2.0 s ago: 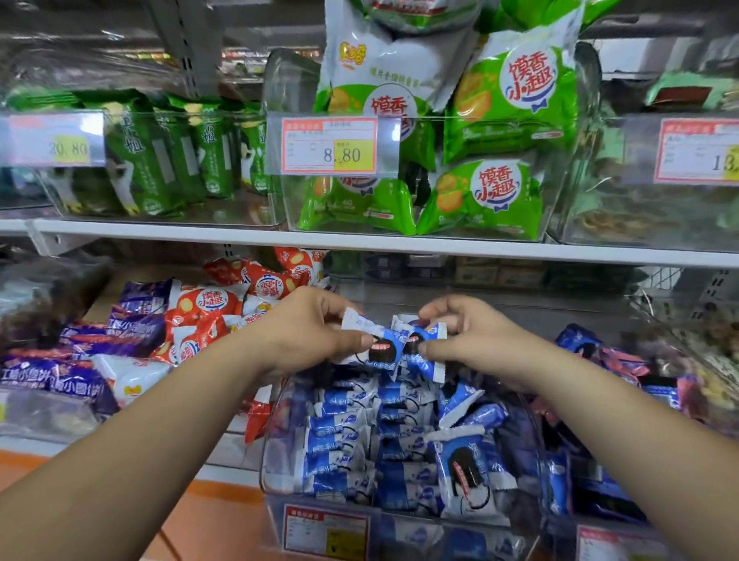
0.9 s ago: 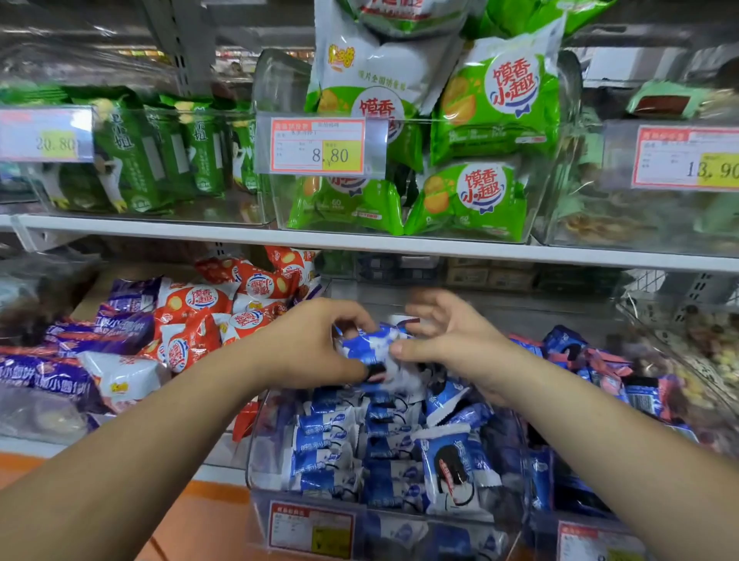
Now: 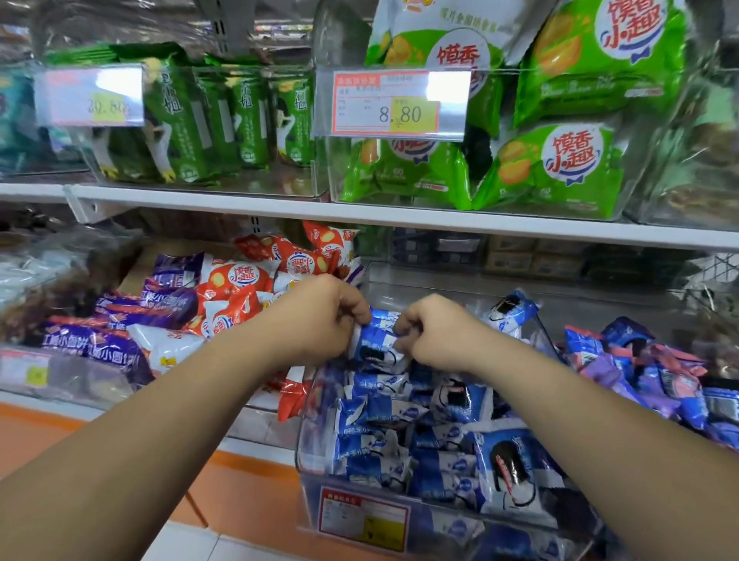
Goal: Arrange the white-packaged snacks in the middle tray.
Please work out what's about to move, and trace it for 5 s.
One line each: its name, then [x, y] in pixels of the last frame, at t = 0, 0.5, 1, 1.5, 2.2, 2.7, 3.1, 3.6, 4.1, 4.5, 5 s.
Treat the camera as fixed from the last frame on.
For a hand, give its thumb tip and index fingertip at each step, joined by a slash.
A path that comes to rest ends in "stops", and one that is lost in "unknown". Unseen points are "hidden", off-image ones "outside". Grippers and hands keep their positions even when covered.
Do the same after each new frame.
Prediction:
blue-and-white cookie packet: [379, 345] [393, 344] [399, 339] [399, 339] hidden hidden hidden hidden hidden hidden hidden
blue-and-white cookie packet: [379, 384] [379, 384] [398, 409] [390, 370] [384, 376] hidden hidden hidden hidden hidden hidden
blue-and-white cookie packet: [508, 471] [508, 471] [508, 471] [508, 471] [508, 471] [505, 460] [390, 336] [382, 367] [386, 377] [382, 383] [372, 386]
blue-and-white cookie packet: [460, 399] [460, 399] [460, 399] [460, 399] [460, 399] [448, 395] [440, 393] [443, 377] [432, 384] [430, 379] [416, 356]
left hand: [342, 316]/[368, 322] [387, 368]/[377, 364] [394, 440]/[396, 408] [381, 368]/[393, 343] [405, 332]/[412, 328] [492, 454]/[477, 423] [388, 338]/[413, 300] [381, 372]/[391, 348] [376, 383]/[362, 364] [369, 372]/[364, 363] [403, 362]/[420, 300]
right hand: [398, 345]/[400, 342] [410, 328]/[405, 318] [434, 362]/[414, 356] [410, 364]/[411, 354] [430, 342]/[436, 329] [503, 379]/[494, 377] [440, 403]/[458, 380] [442, 397]/[453, 363] [444, 399]/[436, 365] [435, 396]/[432, 361] [419, 369]/[423, 331]

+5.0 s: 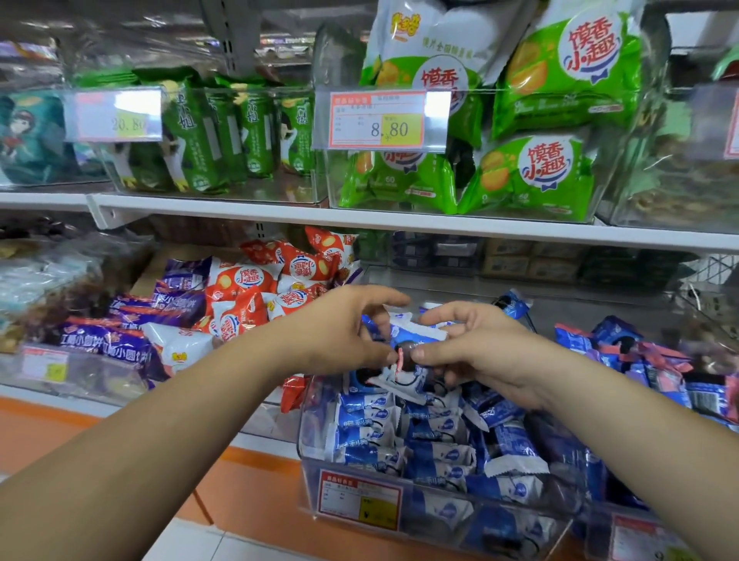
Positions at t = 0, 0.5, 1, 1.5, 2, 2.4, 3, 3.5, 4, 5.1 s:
blue-and-white cookie packet: [410, 350] [398, 340] [366, 384] [366, 387] [367, 390] [367, 390] [367, 390] [367, 390] hidden hidden
blue-and-white cookie packet: [494, 408] [494, 408] [503, 407] [511, 406] [432, 340] [407, 332] [385, 322] [387, 338] [383, 397] [363, 430]
blue-and-white cookie packet: hidden hidden hidden hidden [462, 351] [460, 349] [457, 347] [452, 348] [439, 351] [387, 390]
left hand: [398, 356]/[415, 299] [366, 330]/[384, 297] [355, 332]/[385, 306] [504, 431]/[479, 402] [426, 338]/[420, 342] [393, 339]/[415, 323] [394, 354]/[396, 313] [386, 347]/[378, 318] [380, 399]/[381, 380] [361, 413]/[353, 405]
right hand: [414, 363]/[418, 328] [411, 361]/[409, 338] [373, 400]/[380, 365] [513, 377]/[508, 376] [500, 362]/[490, 356] [457, 375]/[456, 359] [437, 383]/[433, 320] [457, 370]/[453, 340] [435, 356]/[448, 332] [404, 410]/[402, 379]

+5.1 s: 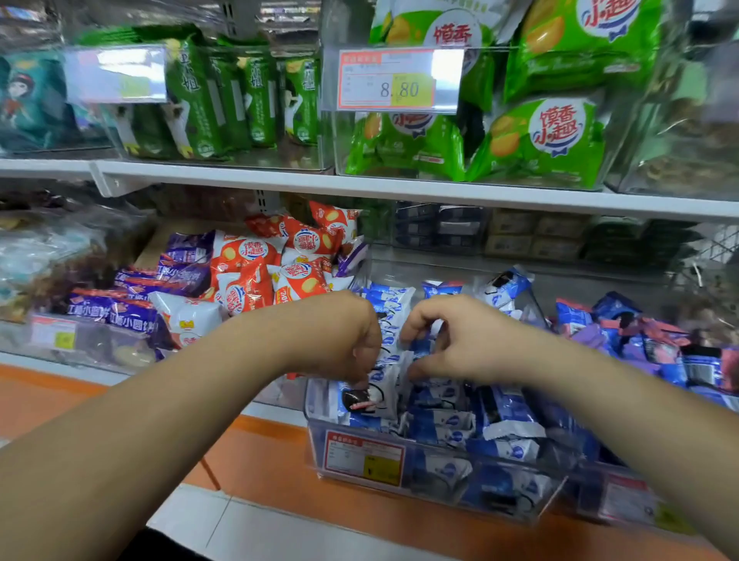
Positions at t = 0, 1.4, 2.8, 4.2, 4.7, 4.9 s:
blue-and-white cookie packet: [390, 361] [373, 365] [373, 365] hidden hidden hidden
blue-and-white cookie packet: [441, 291] [446, 292] [457, 307] [374, 316] [375, 400] [365, 410]
blue-and-white cookie packet: [506, 289] [490, 312] [490, 314] [436, 308] [451, 334] [452, 337]
left hand: [366, 380]/[358, 373] [431, 283]/[431, 287] [463, 302]/[450, 305] [370, 340]/[374, 280] [363, 397]/[371, 374] [361, 407]/[368, 392]
right hand: [408, 377]/[406, 347] [508, 305]/[492, 299] [482, 327]/[489, 304] [420, 326]/[433, 313] [450, 356]/[450, 332] [448, 354]/[434, 327]

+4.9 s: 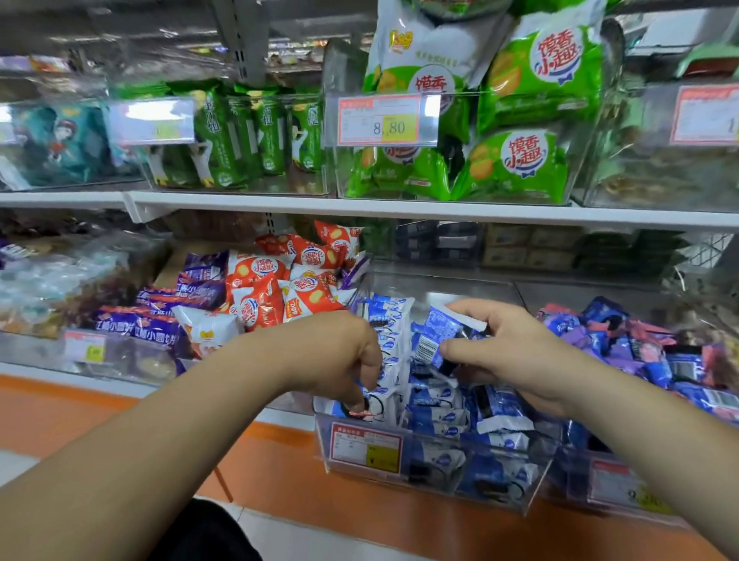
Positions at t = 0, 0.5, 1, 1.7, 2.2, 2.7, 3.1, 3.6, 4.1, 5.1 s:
blue-and-white cookie packet: [445, 338] [418, 345] [393, 326] [385, 377] [358, 399] [356, 408] stops
blue-and-white cookie packet: hidden hidden hidden hidden hidden [456, 324] [456, 324] [454, 308] [438, 291] [439, 303]
blue-and-white cookie packet: hidden hidden hidden hidden hidden hidden [492, 328] [478, 320] [484, 300] [499, 296]
left hand: [365, 405]/[371, 391] [431, 382]/[438, 328] [397, 345]/[402, 316] [366, 334]/[368, 306] [354, 393]/[363, 381] [384, 356]/[387, 359] [430, 326]/[439, 327] [453, 315]/[448, 306] [431, 302]/[438, 288] [439, 303]/[453, 295]
right hand: [441, 353]/[428, 330] [418, 326]/[422, 324] [417, 336]/[419, 336] [388, 386]/[381, 362] [379, 397]/[375, 383] [468, 333]/[462, 322] [504, 318]/[482, 304] [494, 340]/[488, 321] [487, 310]/[463, 284] [494, 308]/[493, 281]

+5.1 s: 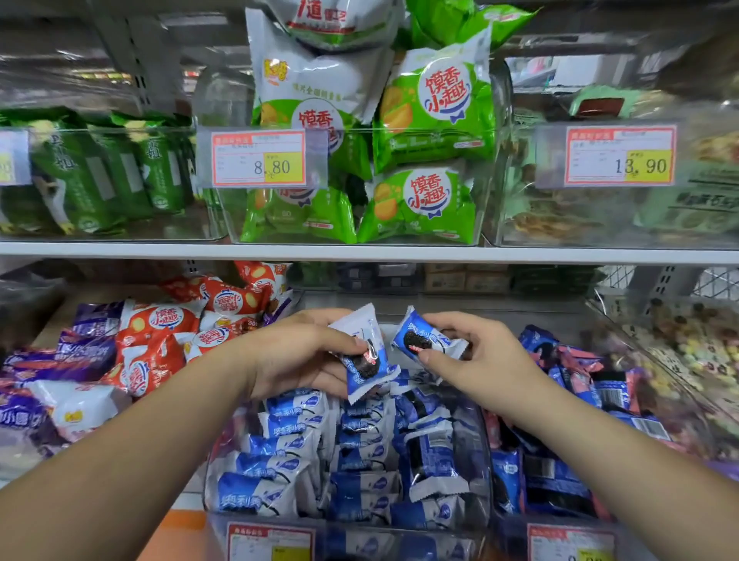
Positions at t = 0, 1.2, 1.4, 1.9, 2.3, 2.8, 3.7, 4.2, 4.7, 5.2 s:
blue-and-white cookie packet: [425, 339] [415, 346] [403, 359] [357, 363] [365, 363] hidden hidden hidden hidden hidden
blue-and-white cookie packet: [420, 405] [420, 405] [420, 405] [420, 405] [420, 405] [409, 403] [372, 360] [379, 349] [374, 346] [382, 366]
blue-and-white cookie packet: [432, 460] [432, 460] [432, 460] [432, 460] [432, 460] [432, 460] [436, 469] [425, 397] [415, 388] [413, 352]
left hand: [363, 351]/[379, 340] [358, 354]/[361, 340] [355, 352]/[361, 334] [334, 352]/[335, 355] [356, 367]/[348, 366] [375, 394]/[380, 391] [366, 358]/[371, 351] [379, 337]/[384, 332] [364, 363]/[359, 333] [382, 370]/[390, 360]
right hand: [421, 352]/[418, 323] [417, 352]/[415, 330] [408, 364]/[411, 349] [372, 357]/[372, 354] [374, 353]/[374, 338] [424, 430]/[408, 379] [411, 460]/[422, 423] [416, 377]/[408, 355] [407, 348]/[394, 349] [423, 344]/[418, 335]

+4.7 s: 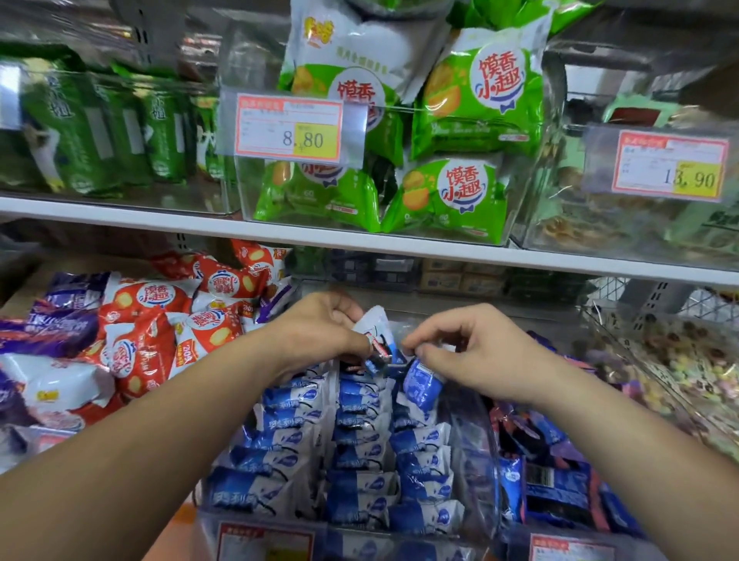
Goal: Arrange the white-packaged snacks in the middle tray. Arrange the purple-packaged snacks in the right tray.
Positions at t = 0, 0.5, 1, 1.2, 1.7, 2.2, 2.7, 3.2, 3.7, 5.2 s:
clear plastic tray of blue-and-white snacks: [349, 463] [349, 463] [349, 463] [349, 463] [349, 463] [349, 463] [349, 463] [349, 463] [349, 463] [362, 360]
blue-and-white cookie packet: [379, 341] [383, 362] [372, 370] [364, 367] [373, 351] [373, 351] [373, 351] hidden hidden hidden
blue-and-white cookie packet: [420, 387] [420, 350] [424, 366] [406, 367] [375, 391] [366, 397] [364, 392] hidden hidden hidden
left hand: [368, 358]/[363, 327] [383, 367]/[391, 357] [367, 380]/[377, 357] [348, 349]/[367, 349] [356, 401]/[368, 378] [356, 378]/[365, 380] [352, 389]/[344, 382] [442, 364]/[429, 373] [411, 489]/[402, 475] [339, 455]/[332, 443]
right hand: [416, 346]/[404, 346] [432, 343]/[427, 334] [434, 359]/[435, 351] [415, 364]/[427, 354] [376, 383]/[402, 378] [380, 393]/[395, 388] [383, 392]/[379, 372] [439, 385]/[448, 380] outside/[422, 496] [426, 461]/[416, 439]

